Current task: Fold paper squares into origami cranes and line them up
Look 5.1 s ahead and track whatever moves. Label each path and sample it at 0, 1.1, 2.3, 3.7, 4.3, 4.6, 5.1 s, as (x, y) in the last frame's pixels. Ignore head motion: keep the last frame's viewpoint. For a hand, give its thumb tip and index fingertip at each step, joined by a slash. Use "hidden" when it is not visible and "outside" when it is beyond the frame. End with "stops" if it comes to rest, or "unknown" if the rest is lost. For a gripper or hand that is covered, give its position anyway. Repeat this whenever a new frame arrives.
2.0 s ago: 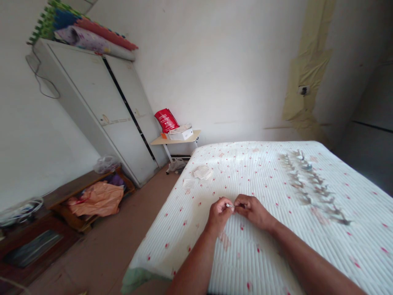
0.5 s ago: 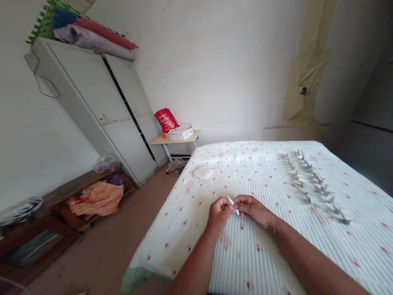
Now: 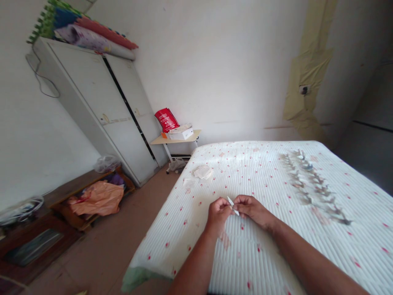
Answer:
right hand: (234, 206)/(237, 210) (233, 206)/(235, 209) (239, 209)/(238, 212) (240, 215)/(237, 218) stops

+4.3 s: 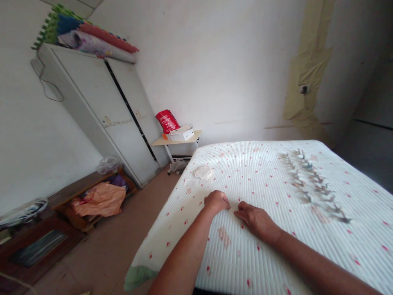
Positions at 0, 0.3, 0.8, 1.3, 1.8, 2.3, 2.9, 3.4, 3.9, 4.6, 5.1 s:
left hand: (229, 210)/(228, 206) (228, 209)/(227, 206) (230, 210)/(226, 206) (232, 207)/(227, 205) (231, 206)/(227, 205) (232, 207)/(227, 204) (230, 206)/(226, 204) (225, 201)/(225, 200) (234, 208)/(229, 194) stops
right hand: (240, 215)/(240, 221) (241, 215)/(240, 221) (242, 216)/(239, 220) (241, 215)/(239, 220) (239, 211)/(236, 213) (242, 213)/(239, 218) (243, 215)/(241, 219) (241, 213)/(241, 220) (242, 213)/(240, 218) (245, 211)/(237, 213) (244, 214)/(241, 222)

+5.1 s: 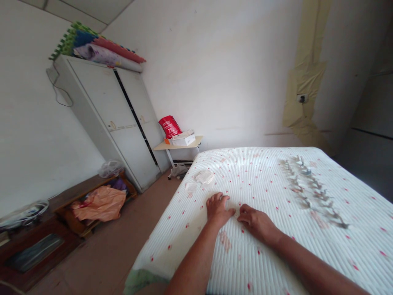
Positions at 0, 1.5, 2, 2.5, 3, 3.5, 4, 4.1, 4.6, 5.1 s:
small white folded paper: (236, 213) (231, 213) (230, 213) (233, 210) (232, 206) (230, 204) (228, 196) (228, 192) (230, 186) (231, 189)
left hand: (234, 211)/(229, 198) (230, 216)/(235, 212) (228, 214)/(233, 213) (227, 211)/(231, 211) (225, 209)/(228, 210) (224, 208)/(227, 208) (225, 200)/(225, 203) (227, 196)/(226, 199) (229, 192)/(228, 192) (230, 193)/(231, 193)
right hand: (244, 219)/(242, 227) (249, 213)/(241, 215) (249, 213)/(242, 216) (249, 211)/(239, 206) (250, 210)/(240, 207) (250, 212)/(241, 210) (248, 211)/(240, 211) (246, 207)/(240, 206) (233, 189)/(234, 187) (230, 190)/(232, 190)

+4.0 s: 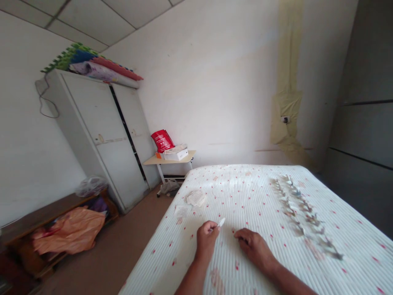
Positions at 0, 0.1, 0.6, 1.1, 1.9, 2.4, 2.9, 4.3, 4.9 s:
small white folded paper: (220, 223) (221, 218) (223, 211) (224, 213) (229, 211) (228, 215) (227, 216) (230, 229) (230, 230)
left hand: (217, 228)/(218, 231) (219, 223)/(219, 227) (222, 218)/(221, 217) (222, 219)/(224, 219) (227, 218)/(227, 220) (228, 218)/(229, 218) (227, 218)/(227, 214) (227, 218)/(228, 228) (227, 224)/(229, 230)
right hand: (242, 241)/(234, 240) (240, 235)/(233, 234) (226, 215)/(227, 212) (223, 216)/(225, 215) (228, 215)/(229, 215) (229, 213)/(232, 217) (229, 217)/(232, 221) (232, 226)/(229, 229) (232, 226)/(231, 230)

